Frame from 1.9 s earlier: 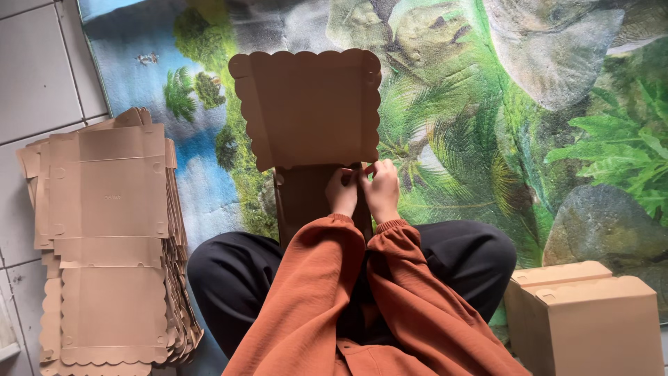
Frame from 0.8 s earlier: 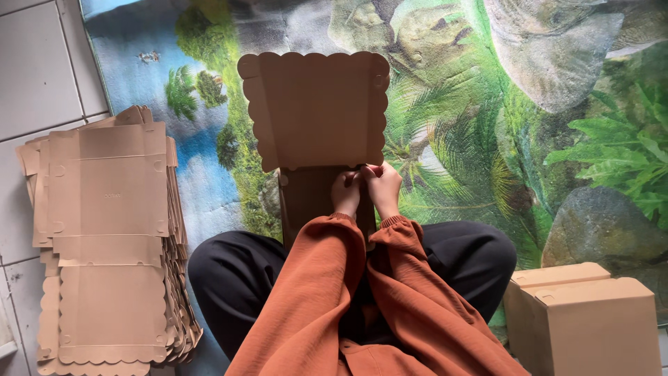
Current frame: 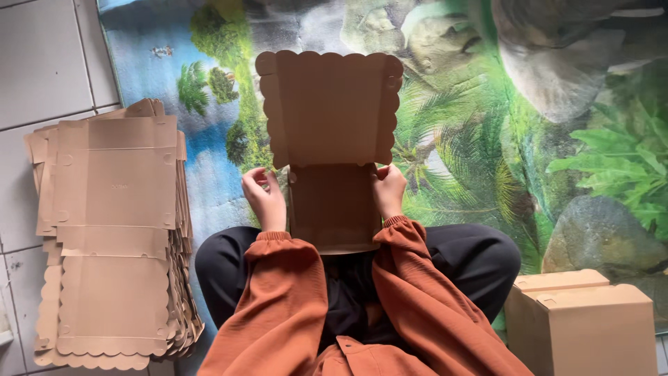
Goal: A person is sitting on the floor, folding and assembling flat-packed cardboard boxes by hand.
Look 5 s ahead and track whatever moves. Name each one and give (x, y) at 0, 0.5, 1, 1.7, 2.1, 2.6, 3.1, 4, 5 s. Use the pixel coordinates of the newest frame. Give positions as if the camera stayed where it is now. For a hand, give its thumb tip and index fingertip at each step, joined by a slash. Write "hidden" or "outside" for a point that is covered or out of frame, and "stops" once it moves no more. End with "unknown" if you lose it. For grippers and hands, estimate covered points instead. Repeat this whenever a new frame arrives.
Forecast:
brown cardboard box with scalloped lid: (330, 148) (333, 148) (344, 139) (341, 124) (335, 148) (341, 198) (354, 208) (363, 189) (354, 182)
left hand: (269, 174)/(261, 171) (296, 181)/(291, 175) (302, 174)/(300, 162) (296, 171)/(292, 149) (271, 164)/(279, 160) (293, 220)/(296, 210) (335, 253)/(330, 251) (337, 239)/(338, 235) (325, 240)/(325, 237)
right hand: (373, 175)/(377, 174) (368, 176)/(373, 169) (385, 161)/(386, 166) (412, 115)/(427, 87) (388, 135)/(396, 111) (430, 199)/(436, 174) (342, 272)/(343, 261) (360, 232)/(364, 231) (347, 228)/(346, 223)

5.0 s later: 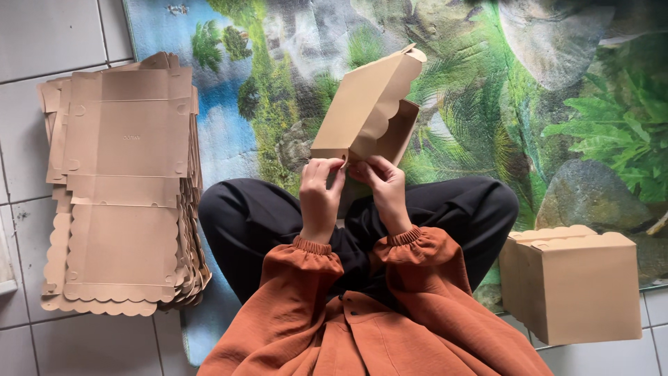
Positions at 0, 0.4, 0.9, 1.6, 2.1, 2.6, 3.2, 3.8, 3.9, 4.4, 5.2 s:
left hand: (341, 168)/(342, 164) (344, 168)/(345, 166) (345, 169)/(341, 167) (349, 170)/(346, 167) (351, 170)/(345, 169) (351, 171)/(344, 168) (348, 168)/(346, 170) (352, 166)/(356, 163) (354, 168)/(358, 161) (357, 160)/(357, 149) (350, 159)/(349, 157)

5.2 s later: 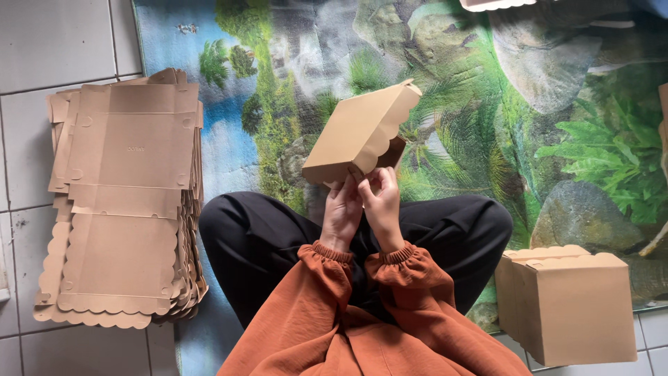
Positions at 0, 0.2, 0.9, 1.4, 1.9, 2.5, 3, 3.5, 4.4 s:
brown cardboard box with scalloped lid: (361, 136) (360, 136) (362, 140) (362, 140) (362, 142) (353, 146) (347, 156) (358, 153) (320, 163)
left hand: (350, 175)/(350, 174) (352, 175)/(353, 173) (370, 179)/(369, 181) (368, 176)/(366, 183) (373, 180)/(372, 187) (350, 182)/(351, 187) (324, 191)/(327, 195) (317, 172)/(322, 177) (355, 198)/(349, 197)
right hand: (362, 181)/(365, 178) (362, 183)/(364, 181) (370, 178)/(373, 182) (371, 179)/(377, 177) (378, 177)/(381, 183) (384, 178)/(380, 175) (390, 156)/(416, 118) (419, 158)/(417, 143) (375, 198)/(367, 180)

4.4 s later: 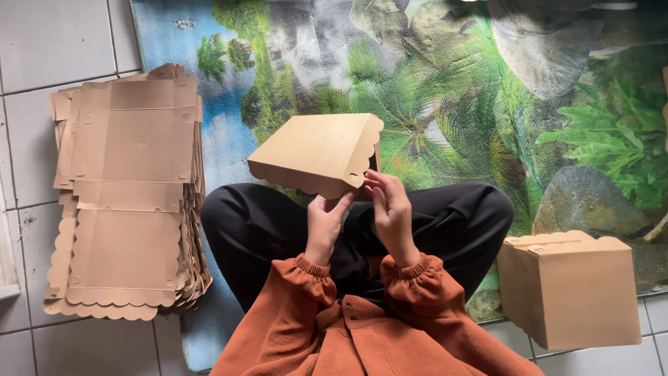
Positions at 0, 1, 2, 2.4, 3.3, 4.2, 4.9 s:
brown cardboard box with scalloped lid: (322, 155) (331, 157) (335, 154) stops
left hand: (357, 189)/(351, 188) (364, 179)/(355, 178) (371, 171)/(363, 176) (371, 171)/(364, 176) (373, 174)/(366, 179) stops
right hand: (376, 188)/(369, 170) (369, 176)/(367, 175) (379, 169)/(378, 169) (378, 170)/(377, 169) (379, 168)/(382, 168) (378, 172)/(379, 171) (382, 173)/(382, 169)

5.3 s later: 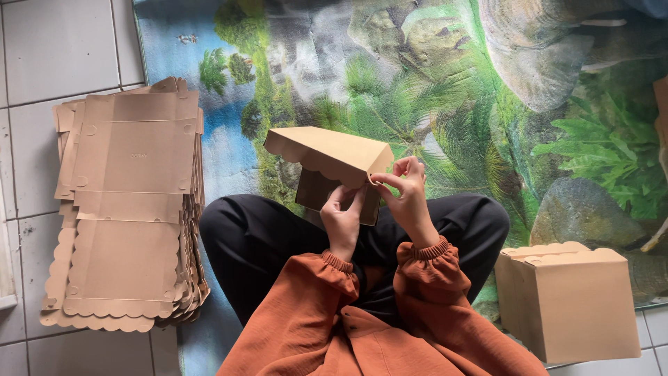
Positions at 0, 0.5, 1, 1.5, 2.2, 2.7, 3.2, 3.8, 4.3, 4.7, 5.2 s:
left hand: (367, 187)/(362, 185) (371, 194)/(362, 199) (368, 178)/(361, 177) (370, 183)/(367, 182) (360, 191)/(348, 191) (365, 185)/(363, 189) stops
right hand: (374, 184)/(373, 179) (379, 182)/(381, 177) (379, 167)/(379, 165) (376, 174)/(379, 171) (376, 172)/(378, 171) (371, 177)/(374, 175) (367, 181)/(369, 180) (369, 183)/(369, 184) (371, 182)/(370, 174) (376, 183)/(376, 182) (374, 185)/(373, 181)

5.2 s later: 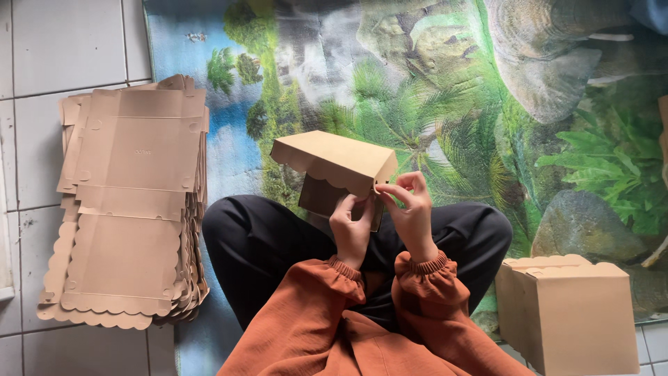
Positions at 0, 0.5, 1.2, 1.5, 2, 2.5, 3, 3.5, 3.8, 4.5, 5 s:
brown cardboard box with scalloped lid: (336, 170) (336, 169) (336, 169) (337, 170) (338, 168) (341, 170) (349, 173) (351, 162) (338, 140) (331, 111) (338, 113)
left hand: (373, 197)/(371, 198) (377, 199)/(376, 200) (371, 198)/(374, 204) (367, 197)/(366, 207) (369, 200)/(365, 204) (369, 206)/(363, 212) (333, 215)/(326, 200) (300, 154)/(305, 156) (284, 152)/(288, 138) (298, 134)/(287, 133) (307, 140)/(297, 140)
right hand: (380, 190)/(379, 187) (381, 190)/(379, 190) (381, 205)/(384, 190) (379, 194)/(376, 183) (372, 194)/(371, 193) (376, 194)/(369, 188) (392, 202)/(386, 206) (389, 189)/(395, 182) (384, 180)/(387, 168) (376, 150)/(377, 124) (364, 154)/(379, 133)

